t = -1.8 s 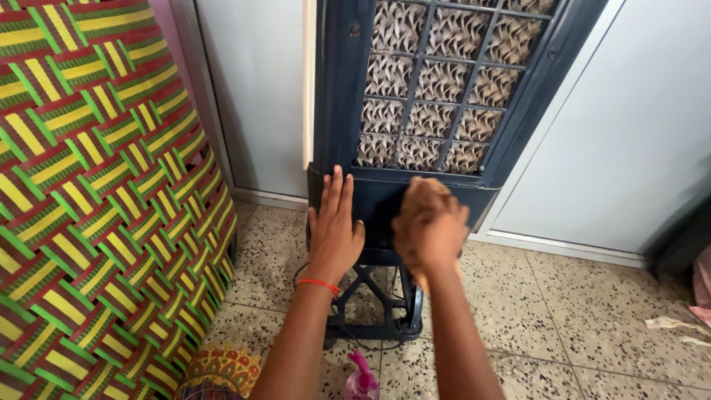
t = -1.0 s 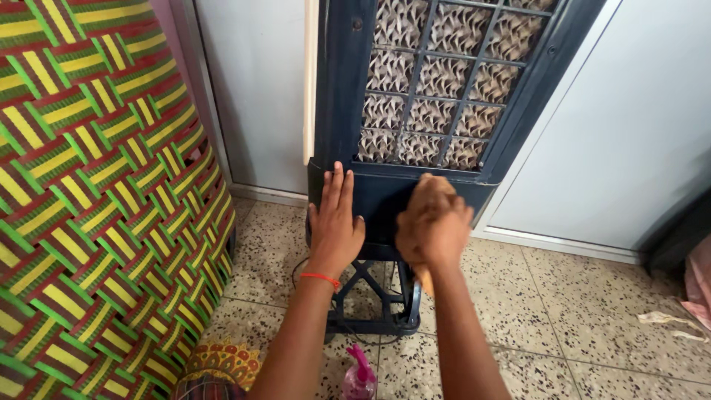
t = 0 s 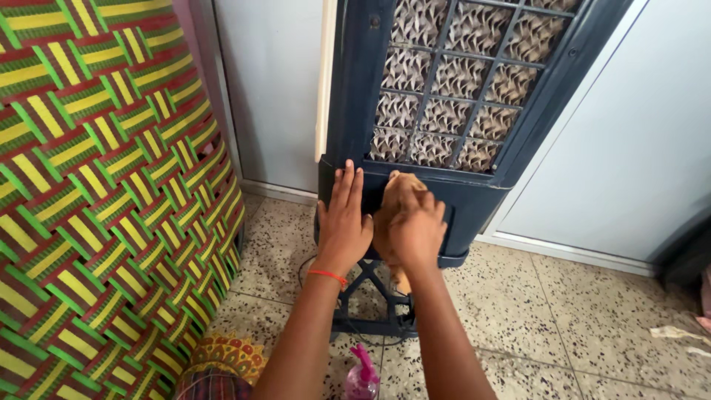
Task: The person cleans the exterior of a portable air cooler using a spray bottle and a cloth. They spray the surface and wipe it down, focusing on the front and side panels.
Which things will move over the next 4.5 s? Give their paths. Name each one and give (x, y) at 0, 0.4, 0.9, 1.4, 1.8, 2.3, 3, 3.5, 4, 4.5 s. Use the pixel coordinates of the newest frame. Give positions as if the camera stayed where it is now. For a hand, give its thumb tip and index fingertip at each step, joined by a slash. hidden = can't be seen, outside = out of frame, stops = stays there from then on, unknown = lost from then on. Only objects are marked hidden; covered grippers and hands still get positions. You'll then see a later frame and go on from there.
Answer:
tan cleaning cloth: (398, 211) (464, 215) (386, 238) (420, 221) (410, 222) (466, 209) (395, 203) (487, 208) (400, 205) (402, 211)
left hand: (368, 216)/(359, 169) (368, 217)/(359, 170) (367, 215)/(360, 169) (427, 248)/(408, 198) (395, 211)/(404, 196) (375, 202)/(356, 166) (376, 187)/(364, 156) (384, 193)/(368, 159) (384, 196)/(369, 162) (388, 197)/(371, 162)
right hand: (412, 212)/(407, 180) (461, 211)/(470, 187) (384, 222)/(386, 206) (439, 217)/(442, 182) (411, 239)/(425, 179) (452, 213)/(467, 181) (386, 204)/(380, 179) (479, 214)/(497, 186) (397, 212)/(404, 183) (390, 209)/(395, 177)

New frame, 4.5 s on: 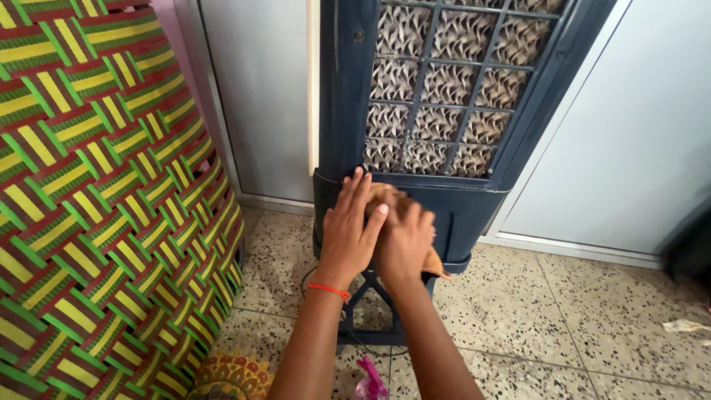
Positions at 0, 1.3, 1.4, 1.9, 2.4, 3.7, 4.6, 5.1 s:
tan cleaning cloth: (400, 220) (431, 205) (466, 207) (377, 208) (460, 212) (412, 218) (451, 247) (453, 244)
left hand: (383, 208)/(365, 173) (381, 218)/(360, 182) (380, 220)/(360, 183) (380, 222)/(360, 187) (378, 223)/(357, 188) (379, 225)/(355, 191) (381, 223)/(360, 193) (388, 223)/(367, 193)
right hand: (387, 219)/(391, 187) (411, 225)/(427, 191) (457, 218)/(495, 186) (378, 247)/(369, 212) (439, 233)/(460, 195) (400, 254)/(395, 210) (463, 274)/(452, 227) (462, 278)/(458, 240)

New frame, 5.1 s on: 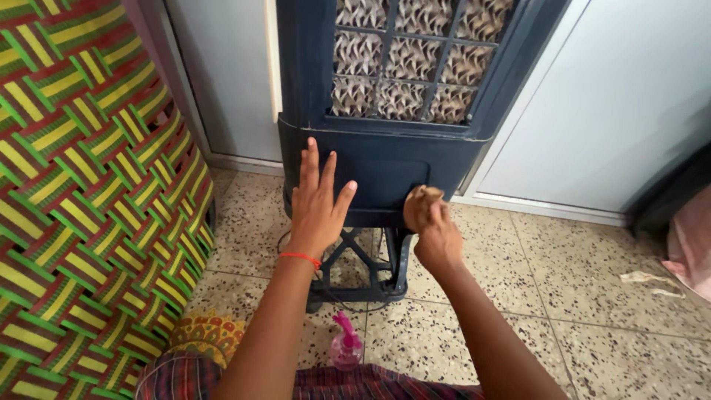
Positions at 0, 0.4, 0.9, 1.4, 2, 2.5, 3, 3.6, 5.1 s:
tan cleaning cloth: (422, 208) (452, 184) (440, 219) (437, 210) (351, 207) (398, 211) (357, 216) (382, 218) (402, 223)
left hand: (354, 185)/(333, 154) (350, 187)/(334, 163) (351, 190)/(336, 167) (348, 192)/(334, 169) (345, 209)/(329, 182) (335, 223)/(318, 190) (351, 222)/(333, 192) (359, 226)/(338, 196) (355, 226)/(339, 198)
right hand: (430, 241)/(428, 204) (438, 203)/(449, 173) (429, 241)/(449, 203) (423, 210)/(457, 186) (337, 235)/(332, 205) (380, 221)/(397, 195) (343, 240)/(339, 212) (362, 232)/(362, 205) (388, 237)/(392, 206)

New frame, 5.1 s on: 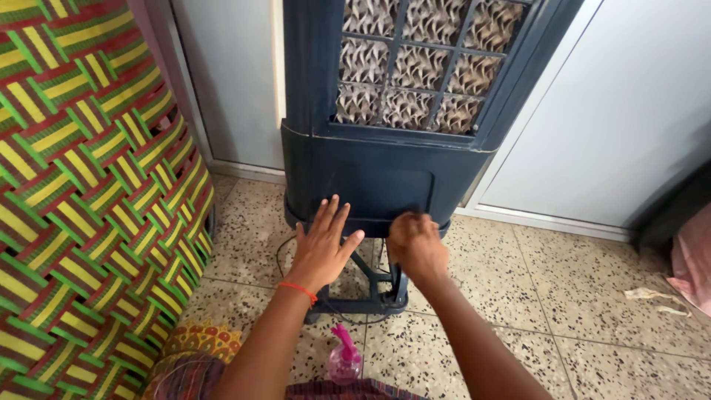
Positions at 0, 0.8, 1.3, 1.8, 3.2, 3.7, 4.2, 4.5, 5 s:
tan cleaning cloth: (409, 231) (430, 245) (441, 233) (434, 244) (371, 224) (368, 226) (412, 226) (368, 231) (434, 236)
left hand: (361, 234)/(345, 205) (368, 227)/(358, 203) (361, 227)/(350, 201) (362, 227)/(350, 201) (350, 227)/(331, 194) (352, 227)/(333, 194) stops
right hand: (394, 246)/(399, 213) (422, 255)/(432, 241) (431, 237)/(465, 212) (430, 248)/(459, 210) (352, 246)/(355, 221) (357, 246)/(356, 216) (396, 236)/(400, 211) (353, 244)/(348, 215) (417, 252)/(423, 228)

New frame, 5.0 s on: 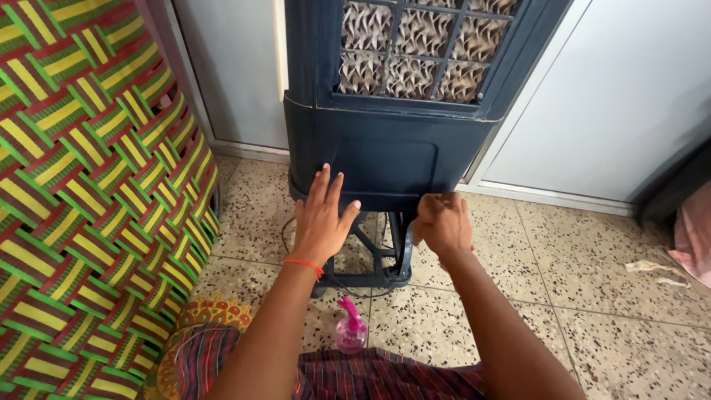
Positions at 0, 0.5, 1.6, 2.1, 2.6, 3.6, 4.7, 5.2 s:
tan cleaning cloth: (434, 212) (364, 212) (396, 205) (464, 189) (452, 188) (430, 211) (429, 213) (438, 224)
right hand: (418, 228)/(424, 205) (335, 223)/(332, 200) (375, 218)/(369, 207) (464, 185)/(484, 161) (446, 191)/(471, 164) (419, 229)/(419, 199) (418, 217)/(422, 197) (424, 220)/(427, 200)

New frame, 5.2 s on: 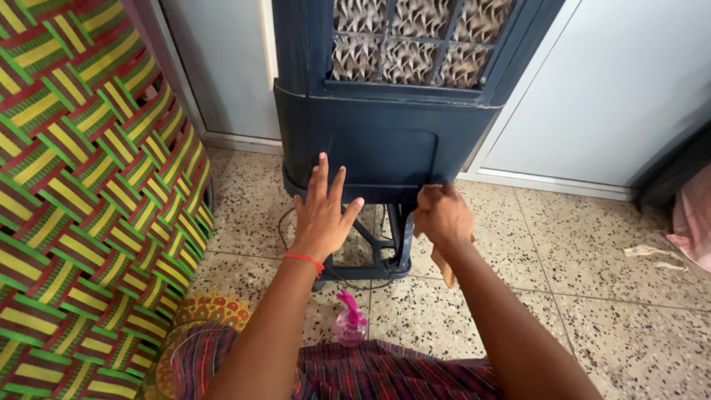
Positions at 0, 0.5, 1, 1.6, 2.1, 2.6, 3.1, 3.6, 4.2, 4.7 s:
tan cleaning cloth: (437, 214) (368, 172) (429, 171) (353, 163) (388, 140) (340, 185) (345, 183) (346, 165) (392, 149) (407, 137)
left hand: (361, 201)/(342, 168) (357, 196)/(333, 159) (352, 194)/(330, 158) (329, 173)/(301, 137) (300, 155)/(284, 130) (274, 148)/(261, 131) (262, 149)/(251, 132) (279, 148)/(260, 129) (317, 149)/(286, 121) (337, 148)/(310, 96)
right hand: (422, 211)/(425, 191) (334, 191)/(333, 159) (420, 186)/(415, 146) (328, 182)/(328, 153) (375, 157)/(366, 125) (307, 202)/(296, 183) (310, 203)/(302, 187) (306, 183)/(296, 159) (381, 165)/(362, 134) (391, 147)/(389, 108)

